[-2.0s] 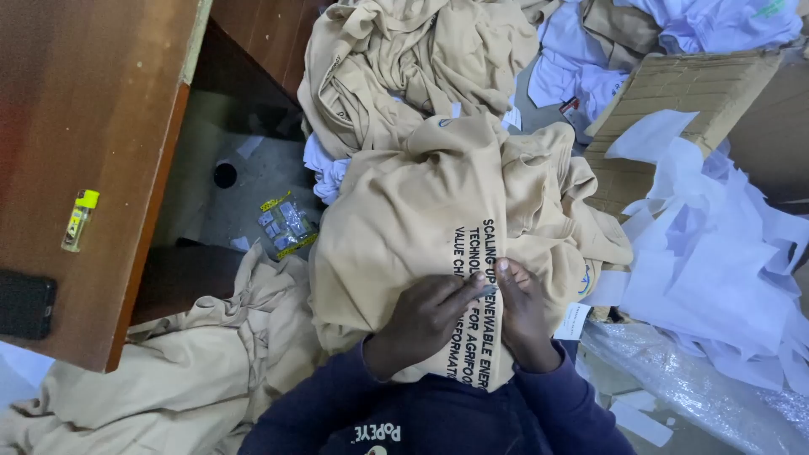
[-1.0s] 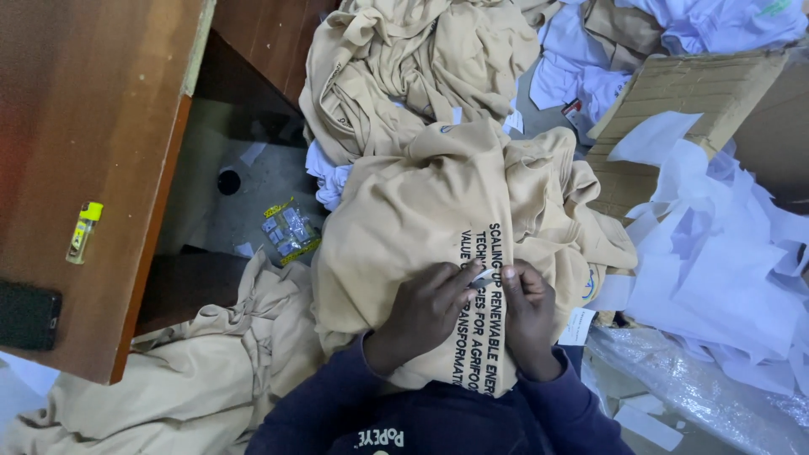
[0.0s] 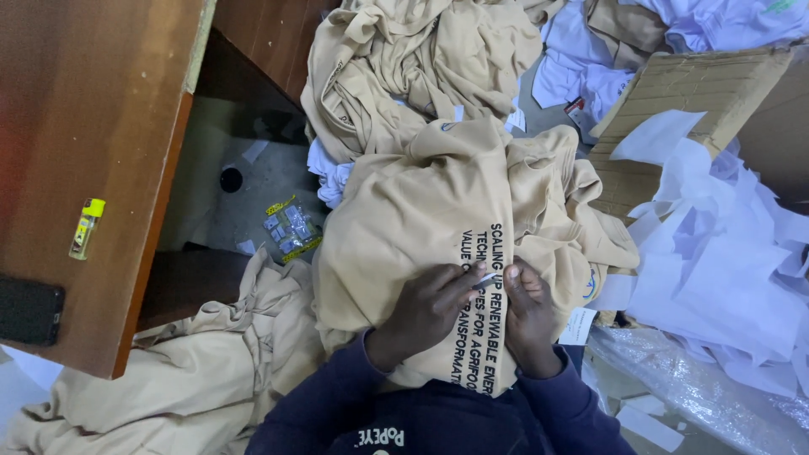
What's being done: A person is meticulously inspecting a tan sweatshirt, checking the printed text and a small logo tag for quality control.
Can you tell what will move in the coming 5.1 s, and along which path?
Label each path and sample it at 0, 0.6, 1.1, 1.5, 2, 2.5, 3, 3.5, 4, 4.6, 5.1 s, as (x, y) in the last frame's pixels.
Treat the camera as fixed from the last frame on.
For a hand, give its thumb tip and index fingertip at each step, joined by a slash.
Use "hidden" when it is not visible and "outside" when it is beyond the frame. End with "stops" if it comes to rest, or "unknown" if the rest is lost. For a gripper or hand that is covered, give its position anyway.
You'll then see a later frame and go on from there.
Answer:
small thread snips: (483, 279) (480, 282) (476, 293) (450, 277) (450, 280) (454, 277) (454, 276) (474, 350) (456, 285) stops
left hand: (479, 292)/(486, 269) (478, 288)/(487, 269) (470, 300)/(480, 278) (452, 287)/(457, 268) (446, 286)/(456, 265) (448, 285)/(459, 269) (447, 282)/(456, 261) (460, 355)/(489, 332) (452, 295)/(456, 268) (450, 291)/(457, 267) (450, 288)/(457, 266)
right hand: (516, 264)/(500, 280) (513, 267)/(502, 287) (493, 255)/(484, 268) (498, 255)/(486, 273) (499, 255)/(489, 274) (496, 256)/(486, 275) (490, 260)/(482, 271) (493, 302)/(489, 269) (485, 273)/(476, 259) (487, 271)/(471, 269) (484, 274)/(475, 263)

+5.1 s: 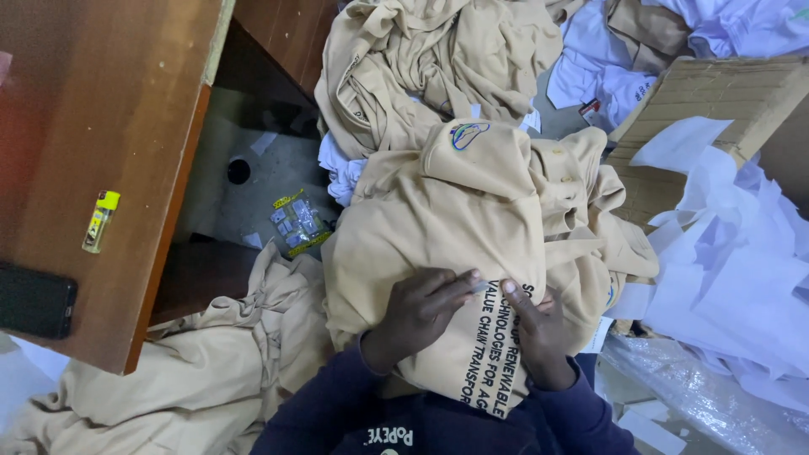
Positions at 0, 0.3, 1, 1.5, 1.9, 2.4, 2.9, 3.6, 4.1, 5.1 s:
small thread snips: (475, 288) (472, 296) (489, 300) (487, 299) (493, 300) (487, 295) (458, 270) (497, 307) (499, 307) (479, 338)
left hand: (469, 295)/(479, 273) (473, 301)/(480, 274) (491, 313)/(484, 286) (491, 316)/(482, 289) (493, 316)/(488, 295) (488, 311)/(482, 290) (458, 280)/(460, 261) (499, 319)/(498, 295) (500, 314)/(502, 294) (478, 346)/(477, 322)
right hand: (506, 282)/(495, 270) (533, 275)/(511, 255) (529, 284)/(504, 285) (530, 285)/(504, 296) (530, 287)/(504, 289) (532, 287)/(507, 306) (499, 312)/(486, 285) (527, 302)/(509, 293) (527, 302)/(509, 292) (513, 323)/(498, 313)

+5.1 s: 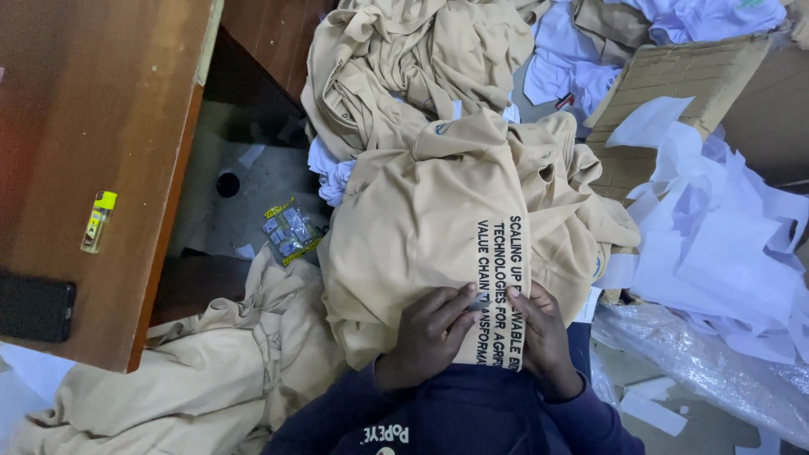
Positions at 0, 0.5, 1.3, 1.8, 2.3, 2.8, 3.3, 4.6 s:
small thread snips: (479, 302) (480, 301) (480, 314) (480, 315) (480, 315) (486, 313) (485, 312) (472, 286)
left hand: (479, 310)/(477, 287) (475, 307)/(479, 291) (481, 321)/(481, 297) (483, 322)/(483, 298) (484, 326)/(483, 300) (487, 320)/(490, 304) (484, 315)/(488, 301) (486, 295)/(485, 255)
right hand: (511, 290)/(495, 283) (513, 291)/(499, 282) (516, 289)/(517, 304) (514, 286)/(508, 295) (514, 288)/(505, 294) (512, 288)/(507, 299) (515, 288)/(521, 308) (500, 260)/(487, 267)

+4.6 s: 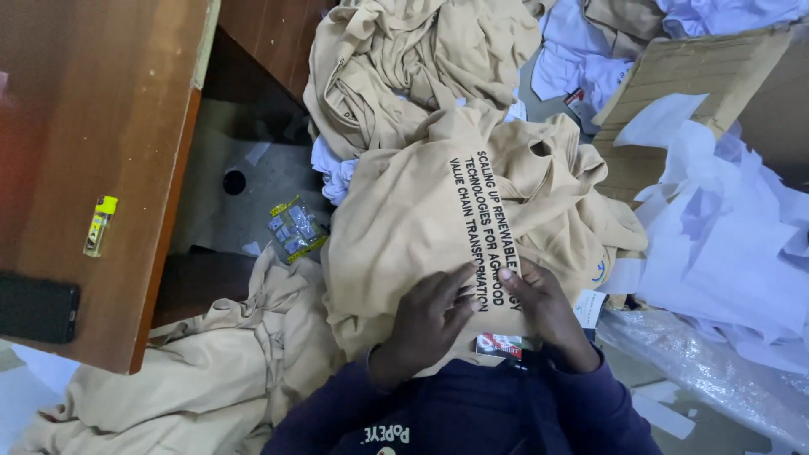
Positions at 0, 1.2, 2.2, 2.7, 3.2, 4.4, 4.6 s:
tan shirt with black lettering and logos: (474, 233) (470, 232) (459, 240) (470, 251) (484, 256) (476, 254) (475, 245)
small thread snips: (465, 292) (458, 302) (453, 318) hidden hidden (430, 207) (428, 212)
left hand: (480, 301)/(479, 261) (455, 309)/(465, 282) (472, 329)/(470, 294) (365, 222)/(363, 188) (415, 173)/(425, 147) (440, 196)/(449, 195) (421, 204)/(429, 178)
right hand: (494, 266)/(481, 272) (496, 270)/(476, 256) (490, 286)/(478, 265) (490, 391)/(478, 338) (485, 393)/(478, 370) (471, 280)/(481, 265) (472, 265)/(459, 247)

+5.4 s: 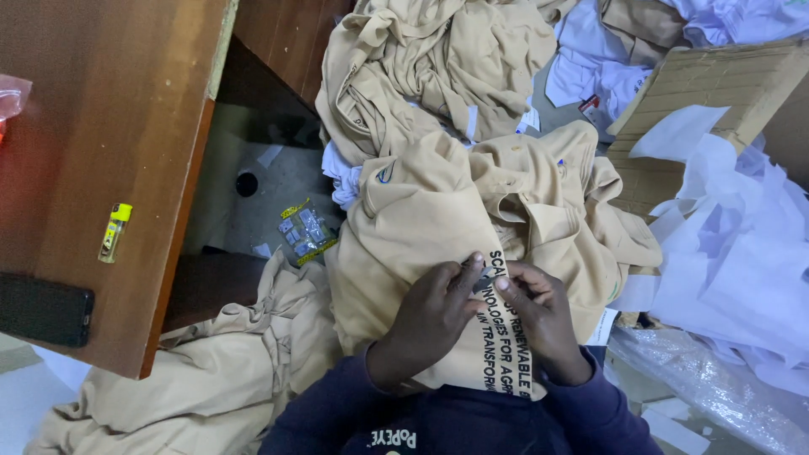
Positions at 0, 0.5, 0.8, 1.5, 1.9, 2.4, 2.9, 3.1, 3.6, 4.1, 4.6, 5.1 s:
tan shirt with black lettering and logos: (480, 250) (478, 249) (478, 249) (477, 249) (478, 250) (482, 250) (489, 257) (462, 239) (496, 237) (510, 255) (501, 257) (480, 275)
small thread snips: (482, 281) (474, 282) (479, 281) (476, 280) (469, 294) (431, 270) (320, 302) (271, 258) (485, 300) (380, 284) hidden hidden
left hand: (487, 300)/(484, 256) (479, 295)/(486, 265) (476, 289)/(485, 274) (473, 287)/(484, 270) (469, 300)/(475, 274) (447, 291)/(438, 250) (358, 306)/(356, 314) (319, 253)/(306, 260) (498, 310)/(489, 259) (399, 270)/(401, 252) (450, 334)/(471, 306) (463, 313)/(483, 312)
right hand: (496, 276)/(484, 265) (494, 281)/(484, 273) (493, 283)/(484, 280) (496, 283)/(486, 279) (495, 276)/(482, 274) (501, 311)/(488, 272) (582, 284)/(596, 244) (575, 303)/(586, 318) (531, 336)/(516, 315) (629, 355)/(626, 282) (632, 324)/(609, 299) (535, 324)/(532, 325)

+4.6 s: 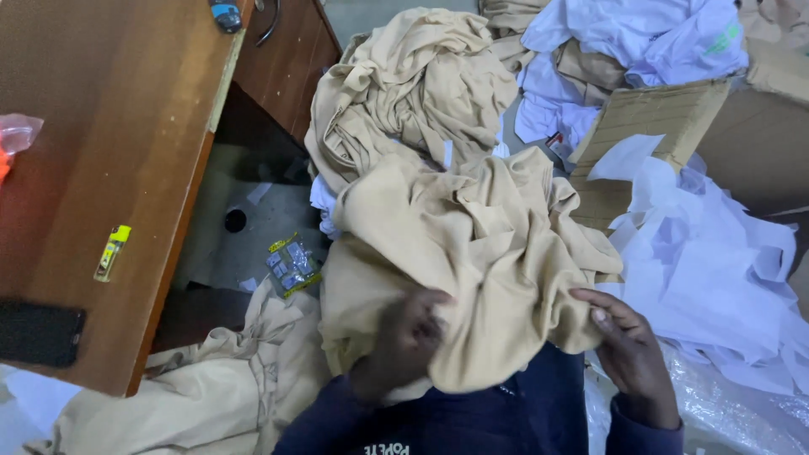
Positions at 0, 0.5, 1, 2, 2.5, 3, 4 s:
tan shirt with black lettering and logos: (474, 259) (456, 276) (506, 233) (497, 241) stops
small thread snips: hidden hidden hidden (447, 324) (450, 328) (464, 327) (446, 328)
left hand: (431, 330)/(449, 303) (441, 307)/(460, 307) (414, 277)/(424, 275) (452, 332)/(449, 292) (447, 339)/(444, 310) (439, 352)/(459, 322) (434, 336)/(450, 309)
right hand: (594, 314)/(573, 295) (510, 322)/(508, 324) (600, 225)/(602, 206) (483, 292)/(467, 291) (485, 294)/(471, 303) (488, 294)/(478, 303) (481, 305)/(485, 291)

